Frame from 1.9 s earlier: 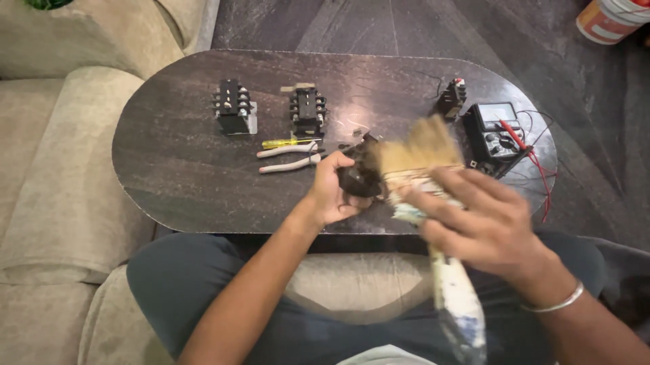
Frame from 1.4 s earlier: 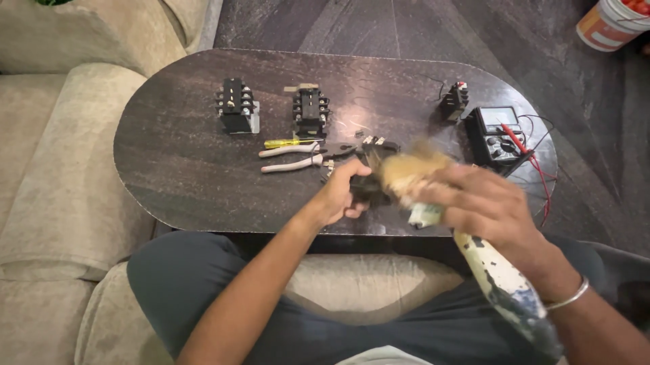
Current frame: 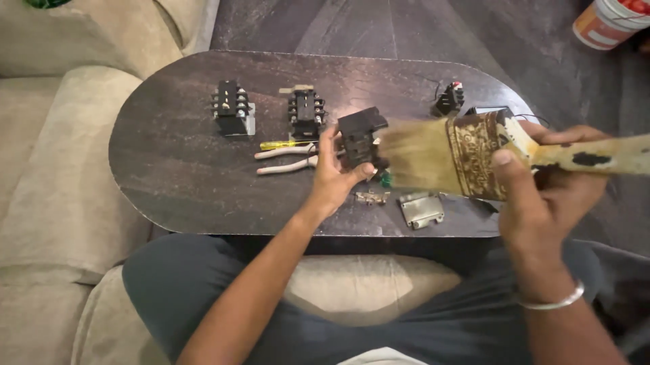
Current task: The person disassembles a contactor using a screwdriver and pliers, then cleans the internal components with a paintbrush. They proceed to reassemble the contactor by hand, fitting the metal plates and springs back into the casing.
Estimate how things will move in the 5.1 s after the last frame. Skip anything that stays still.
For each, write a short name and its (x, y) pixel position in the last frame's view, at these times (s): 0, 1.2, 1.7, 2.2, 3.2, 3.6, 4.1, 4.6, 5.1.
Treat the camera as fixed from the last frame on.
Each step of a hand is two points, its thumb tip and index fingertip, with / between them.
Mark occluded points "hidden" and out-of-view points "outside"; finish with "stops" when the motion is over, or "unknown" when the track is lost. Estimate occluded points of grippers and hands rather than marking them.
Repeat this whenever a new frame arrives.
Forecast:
wide paintbrush with worn handle: (513, 155) (551, 142) (550, 141) (534, 161) (457, 189) (479, 185) (469, 161) (439, 174) (468, 158)
black ribbed contactor casing: (362, 139) (375, 140) (374, 149) (359, 140) (362, 133) (360, 128) (321, 150) (329, 157) (325, 143)
left hand: (371, 170)/(341, 125) (369, 166)/(364, 122) (361, 166)/(366, 132) (369, 162)/(346, 114) (367, 165)/(348, 114) (336, 144)/(352, 142) (303, 127)/(340, 119) (312, 131)/(354, 128) (311, 135)/(349, 133)
right hand: (495, 157)/(534, 146) (521, 134)/(574, 121) (551, 141)/(603, 133) (524, 167)/(575, 166) (433, 196)/(468, 175) (443, 187)/(487, 169) (448, 167)/(488, 155) (410, 171)/(443, 158) (457, 158)/(492, 146)

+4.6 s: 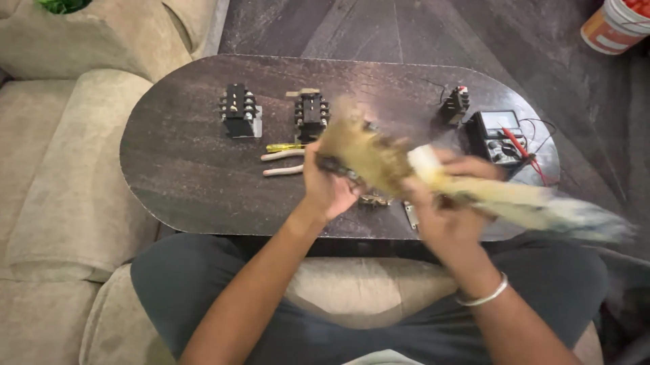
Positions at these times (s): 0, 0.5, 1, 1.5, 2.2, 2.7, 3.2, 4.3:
wide paintbrush with worn handle: (442, 180) (473, 166) (442, 166) (506, 151) (488, 150) (500, 149) (492, 167) (486, 142)
black ribbed contactor casing: (335, 162) (332, 149) (323, 145) (342, 157) (343, 173) (357, 183) (358, 165) (352, 164)
left hand: (319, 137)/(360, 135) (318, 141)/(355, 139) (311, 145)/(340, 133) (316, 145)/(354, 140) (320, 168)/(355, 136) (341, 198)/(366, 146) (361, 193)/(360, 145) (377, 183)/(356, 144)
right hand: (414, 177)/(446, 165) (461, 165)/(497, 154) (443, 165)/(463, 155) (486, 149)/(529, 144) (491, 145)/(526, 136) (470, 154)/(515, 140) (482, 159)/(499, 142) (478, 137)/(517, 125)

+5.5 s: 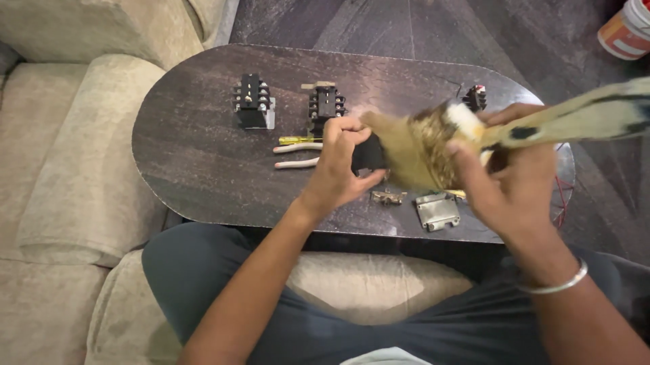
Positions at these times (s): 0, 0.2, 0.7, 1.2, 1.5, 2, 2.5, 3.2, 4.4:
wide paintbrush with worn handle: (482, 137) (479, 157) (482, 139) (490, 124) (476, 133) (518, 108) (486, 138) (495, 113) (533, 106)
left hand: (383, 172)/(368, 132) (378, 168)/(362, 131) (375, 171)/(357, 135) (387, 185)/(376, 148) (377, 175)/(363, 145) (379, 173)/(355, 131) (375, 180)/(369, 135) (371, 182)/(369, 139) (374, 180)/(354, 139)
right hand: (459, 146)/(492, 121) (458, 177)/(472, 153) (461, 152)/(485, 129) (450, 135)/(486, 111) (440, 158)/(462, 128) (523, 103)/(565, 86) (454, 147)/(492, 123) (486, 108)/(526, 79) (541, 101)/(574, 76)

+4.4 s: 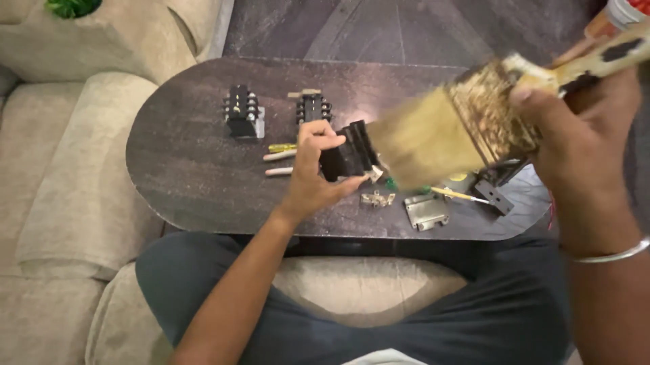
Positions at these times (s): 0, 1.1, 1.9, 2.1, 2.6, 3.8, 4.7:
wide paintbrush with worn handle: (513, 101) (452, 125) (524, 134) (531, 132) (460, 145) (448, 185) (482, 160)
black ribbed contactor casing: (348, 152) (345, 151) (353, 152) (350, 173) (340, 187) (326, 152) (343, 164)
left hand: (363, 180)/(340, 141) (362, 178)/(347, 135) (355, 167)/(328, 115) (331, 174)/(333, 124) (324, 156)/(344, 137) (315, 159)/(324, 141) (327, 131)/(324, 143)
right hand: (520, 96)/(551, 70) (444, 139)/(463, 104) (553, 119)/(581, 99) (557, 129)/(575, 124) (451, 162)/(488, 129) (451, 195)/(477, 167) (475, 163)/(521, 148)

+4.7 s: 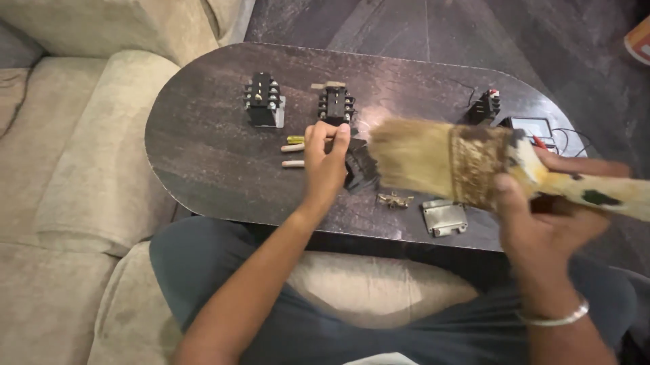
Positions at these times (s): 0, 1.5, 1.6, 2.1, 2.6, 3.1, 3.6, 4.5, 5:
wide paintbrush with worn handle: (508, 172) (450, 194) (475, 189) (531, 171) (481, 189) (492, 193) (474, 178) (402, 94) (398, 94)
black ribbed contactor casing: (359, 165) (346, 155) (348, 152) (342, 198) (342, 211) (359, 227) (368, 217) (344, 187) (370, 196)
left hand: (344, 131)/(340, 143) (327, 123)/(329, 128) (317, 119)/(322, 118) (341, 152)/(346, 145) (347, 169)/(349, 153) (378, 175)/(390, 174) (354, 159)/(398, 149) (297, 130)/(331, 143) (323, 155)/(340, 159)
right hand: (500, 175)/(550, 162) (440, 203)/(460, 182) (484, 189)/(501, 173) (552, 168)/(560, 162) (469, 190)/(503, 173) (476, 206)/(514, 179) (463, 189)/(472, 170) (413, 105)/(406, 105) (375, 243)/(395, 174)

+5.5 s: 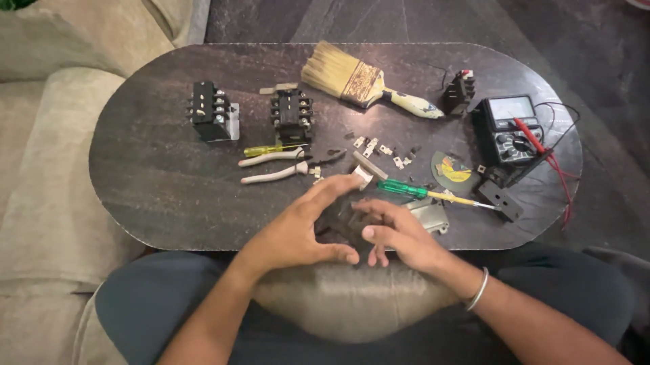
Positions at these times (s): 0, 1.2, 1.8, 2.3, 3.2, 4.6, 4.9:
black ribbed contactor casing: (341, 223) (192, 165) (199, 172) stops
left hand: (354, 261)/(357, 186) (196, 161)/(160, 160) (364, 221)/(358, 200) (367, 213)/(364, 205) (368, 209)/(364, 208) (345, 212)/(341, 208) (347, 214)/(343, 216)
right hand: (367, 230)/(354, 207) (383, 205)/(382, 192) (379, 210)/(376, 203) (377, 205)/(380, 200) (395, 211)/(380, 202) (367, 225)/(368, 209) (368, 225)/(366, 212)

